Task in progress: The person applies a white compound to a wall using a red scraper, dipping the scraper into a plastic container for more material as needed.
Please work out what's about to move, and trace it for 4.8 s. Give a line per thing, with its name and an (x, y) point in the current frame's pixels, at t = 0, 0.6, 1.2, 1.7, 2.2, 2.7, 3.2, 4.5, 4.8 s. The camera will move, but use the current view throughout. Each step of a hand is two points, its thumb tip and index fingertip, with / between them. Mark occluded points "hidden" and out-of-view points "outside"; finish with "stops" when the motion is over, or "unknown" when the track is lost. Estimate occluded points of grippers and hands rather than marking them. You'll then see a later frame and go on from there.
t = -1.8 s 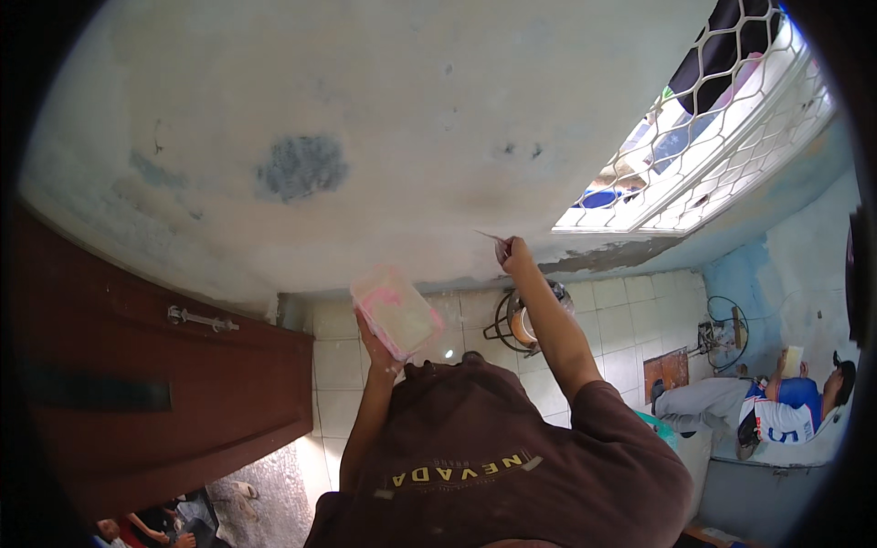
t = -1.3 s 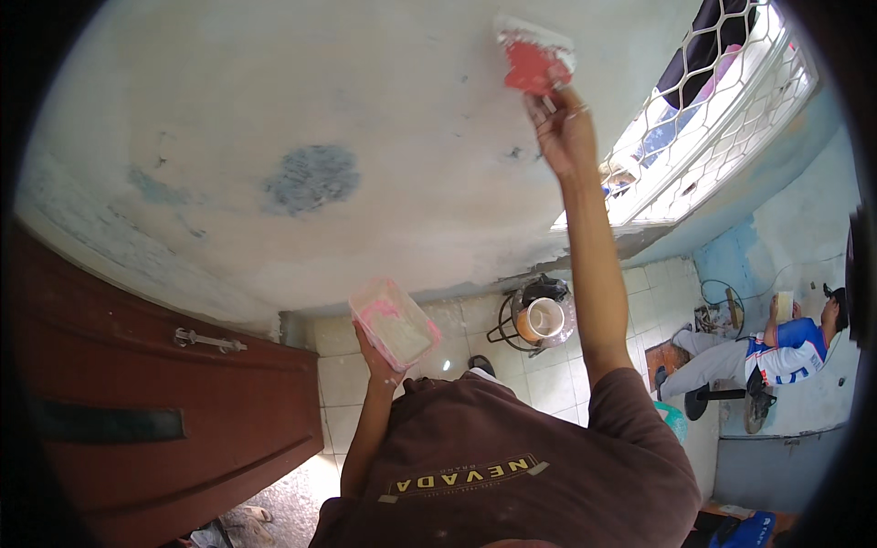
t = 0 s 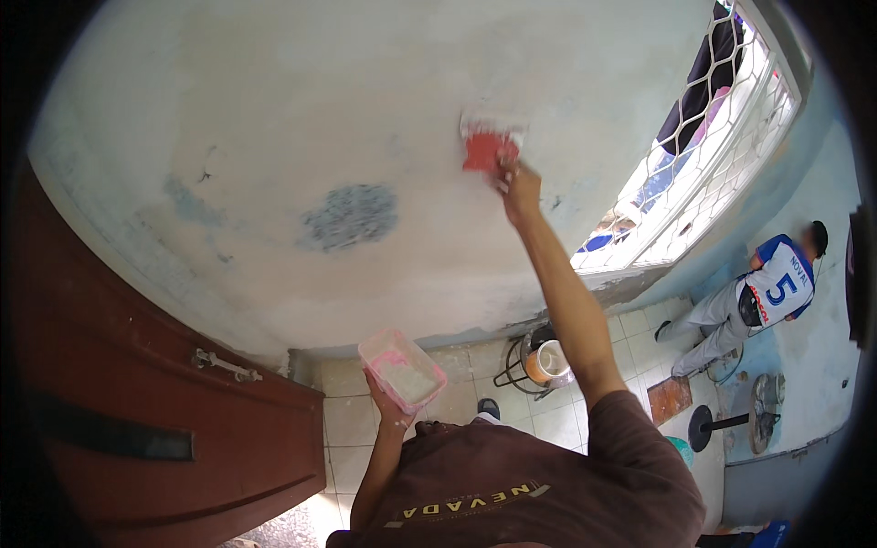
red scraper: (491, 144) (466, 143) (397, 200) (402, 76) outside (399, 137) (412, 197) (550, 283) (576, 323)
pink plastic container of white compound: (403, 371) (394, 380) (366, 392) (362, 392) (345, 411) (337, 421) (340, 417) (473, 368) (515, 358)
left hand: (366, 367)/(396, 348) (357, 376)/(383, 352) (330, 400)/(353, 373) (325, 402)/(347, 375) (311, 426)/(330, 397) (307, 438)/(325, 406) (310, 434)/(331, 402) (437, 369)/(449, 350) (481, 350)/(497, 333)
right hand: (506, 155)/(500, 152) (501, 138)/(489, 135) (421, 185)/(401, 182) (437, 80)/(428, 84) outside (425, 135)/(409, 128) (439, 182)/(430, 175) (567, 288)/(561, 274) (585, 322)/(581, 319)

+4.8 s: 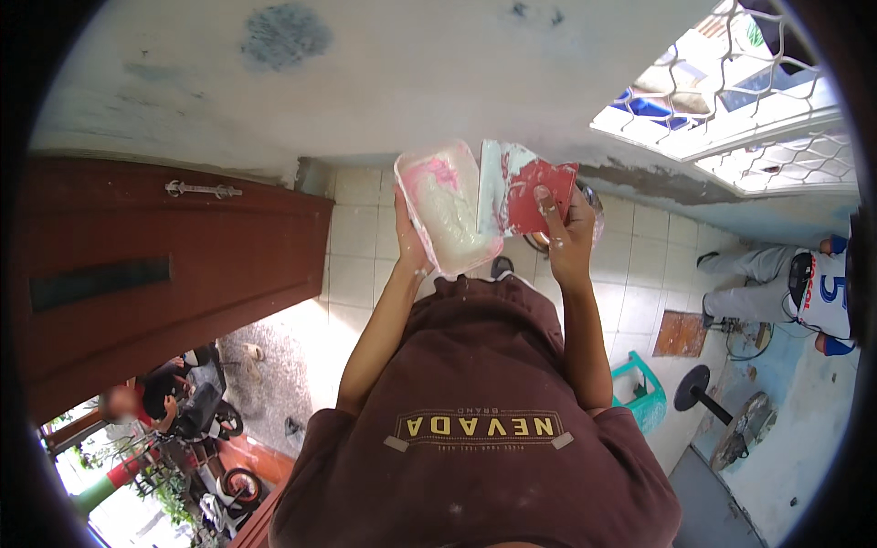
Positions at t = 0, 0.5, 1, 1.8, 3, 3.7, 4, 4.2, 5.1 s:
red scraper: (525, 190) (573, 228) (585, 223) (617, 193) (566, 223) (554, 232) (557, 226) (558, 206) (566, 217)
pink plastic container of white compound: (447, 208) (512, 244) (523, 264) (506, 251) (504, 255) (502, 264) (506, 271) (509, 276) (486, 253)
left hand: (394, 187)/(437, 170) (463, 208)/(505, 197) (479, 222)/(521, 216) (465, 223)/(516, 213) (451, 232)/(489, 219) (455, 230)/(494, 220) (462, 235)/(497, 226) (469, 238)/(496, 228) (438, 234)/(474, 219)
right hand: (537, 194)/(537, 188) (593, 212)/(589, 198) (605, 212)/(602, 199) (640, 202)/(644, 181) (586, 228)/(574, 201) (569, 207)/(562, 203) (575, 204)/(572, 202) (579, 189)/(576, 188) (591, 235)/(590, 209)

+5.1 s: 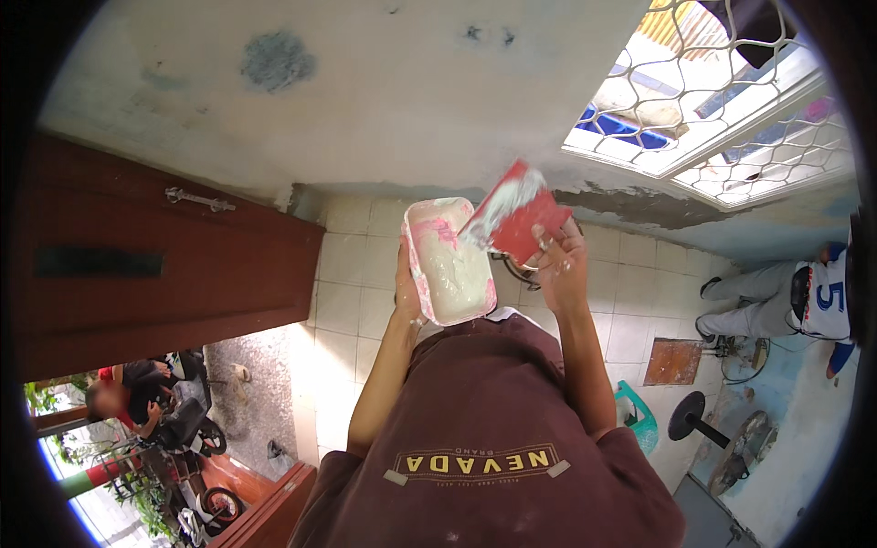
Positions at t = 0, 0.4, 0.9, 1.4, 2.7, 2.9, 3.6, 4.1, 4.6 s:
red scraper: (517, 215) (528, 228) (543, 237) (524, 240) (542, 194) (481, 228) (376, 219) (352, 223) (395, 192)
pink plastic container of white compound: (448, 260) (469, 257) (481, 264) (479, 266) (451, 263) (434, 251) (367, 251) (339, 249) (343, 221)
left hand: (401, 240)/(437, 228) (423, 229)/(464, 222) (438, 228)/(477, 228) (439, 227)/(478, 223) (402, 248)/(440, 236) (385, 238)/(422, 222) (336, 228)/(374, 212) (302, 227)/(338, 216) (300, 214)/(330, 196)
right hand: (542, 231)/(541, 207) (556, 270)/(547, 246) (556, 221)/(561, 196) (538, 216)/(543, 200) (561, 201)/(565, 189) (500, 236)/(507, 225) (390, 230)/(396, 229) (367, 234)/(374, 224) (414, 204)/(416, 195)

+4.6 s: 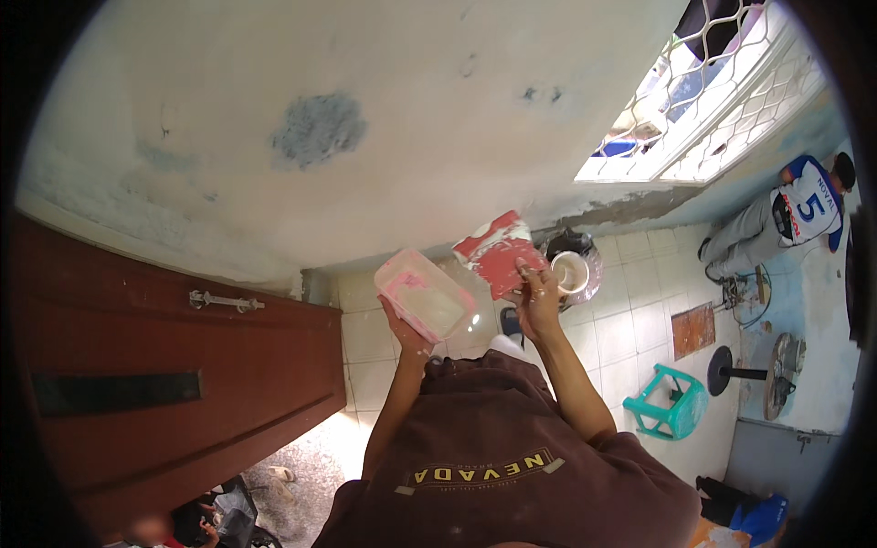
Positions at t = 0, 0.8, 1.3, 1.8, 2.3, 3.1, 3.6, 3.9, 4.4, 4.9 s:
red scraper: (500, 253) (583, 95) (559, 152) (577, 148) (618, 93) (574, 164) (507, 163) (543, 101) (588, 120) (555, 139)
pink plastic container of white compound: (426, 295) (495, 249) (491, 256) (494, 253) (496, 257) (441, 250) (404, 254) (397, 261) (394, 261) (417, 248)
left hand: (379, 297)/(400, 272) (455, 260)/(467, 235) (456, 265)/(466, 241) (457, 260)/(472, 235) (456, 263)/(470, 241) (396, 253)/(417, 228) (360, 247)/(385, 230) (356, 254)/(382, 237) (354, 254)/(383, 237) (382, 244)/(405, 225)
right hand: (525, 261)/(520, 252) (603, 93)/(589, 90) (577, 143)/(563, 140) (592, 142)/(580, 140) (632, 104)/(618, 93) (582, 154)/(579, 154) (513, 155)/(509, 157) (540, 105)/(556, 98) (565, 123)/(576, 119) (546, 151)/(553, 140)

